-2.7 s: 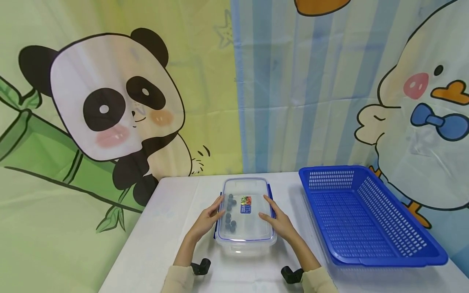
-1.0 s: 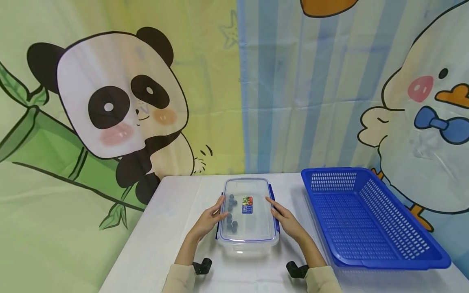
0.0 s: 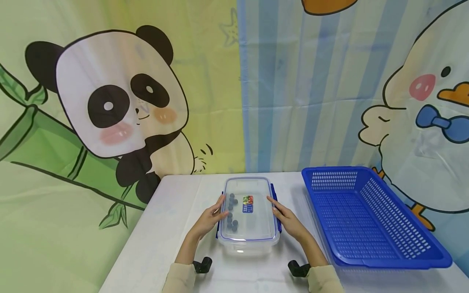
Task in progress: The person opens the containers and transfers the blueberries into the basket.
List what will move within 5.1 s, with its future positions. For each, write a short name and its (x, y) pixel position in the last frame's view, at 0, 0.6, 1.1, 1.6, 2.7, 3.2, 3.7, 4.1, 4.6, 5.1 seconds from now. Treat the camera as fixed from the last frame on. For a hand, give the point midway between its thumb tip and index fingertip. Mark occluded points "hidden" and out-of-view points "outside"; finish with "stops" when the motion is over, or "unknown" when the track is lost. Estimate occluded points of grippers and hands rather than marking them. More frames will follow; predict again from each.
clear plastic lid with blue rim and label: (248, 208) (248, 208) (248, 208) (248, 207) (248, 207) (248, 207) (248, 206) (248, 204) (243, 195) (231, 195)
left hand: (224, 205) (225, 205) (225, 205) (224, 204) (225, 203) (225, 203) (224, 201) (224, 199) (218, 192) (205, 191)
right hand: (269, 204) (265, 206) (265, 208) (269, 206) (267, 204) (267, 204) (268, 203) (268, 201) (263, 193) (250, 192)

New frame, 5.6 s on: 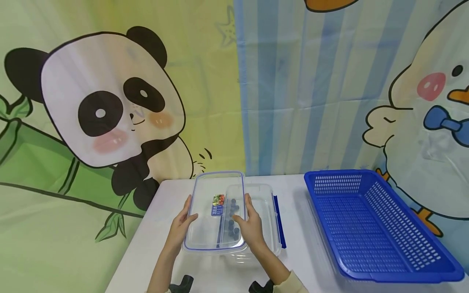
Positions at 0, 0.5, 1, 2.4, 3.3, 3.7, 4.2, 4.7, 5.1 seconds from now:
clear plastic lid with blue rim and label: (217, 209) (196, 215) (175, 225) (173, 235) (175, 237) (176, 236) (177, 233) stops
left hand: (191, 206) (169, 212) (149, 222) (150, 233) (153, 233) (153, 233) (155, 229) (153, 228) (178, 209)
right hand: (239, 205) (217, 212) (197, 223) (192, 235) (191, 236) (192, 235) (192, 232) (188, 231) (207, 210)

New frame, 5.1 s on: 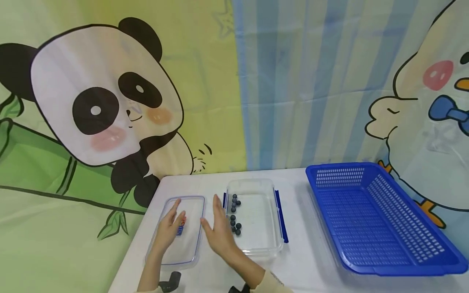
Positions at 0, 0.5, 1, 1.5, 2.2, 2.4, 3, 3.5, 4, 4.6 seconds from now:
left hand: (179, 207) (217, 209) (224, 211) stops
right hand: (208, 207) (278, 202) (275, 209) (277, 208) (233, 211) (233, 217) (239, 225) (236, 227) stops

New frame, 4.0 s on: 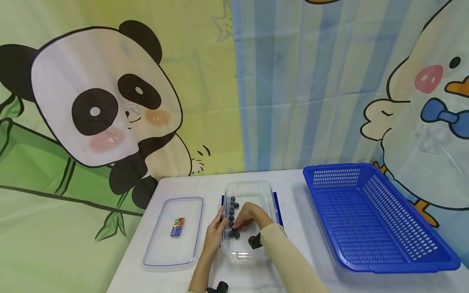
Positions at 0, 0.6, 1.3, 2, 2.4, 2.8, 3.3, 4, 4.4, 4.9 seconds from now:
blueberry: (237, 230) (237, 229) (237, 230) (237, 223) (266, 198) (327, 195) (342, 222) (340, 230) hidden hidden
right hand: (232, 228) (232, 228) (233, 228) (236, 221) (266, 197) (327, 196) (345, 223) (342, 230) (343, 209) (268, 200)

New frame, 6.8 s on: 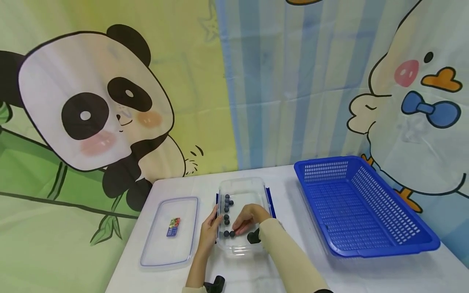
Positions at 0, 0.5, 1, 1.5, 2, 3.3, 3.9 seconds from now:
blueberry: (232, 234) hidden hidden hidden hidden (306, 184) (325, 206)
right hand: (232, 230) (232, 240) (229, 244) (228, 246) (227, 247) (304, 185) (326, 206)

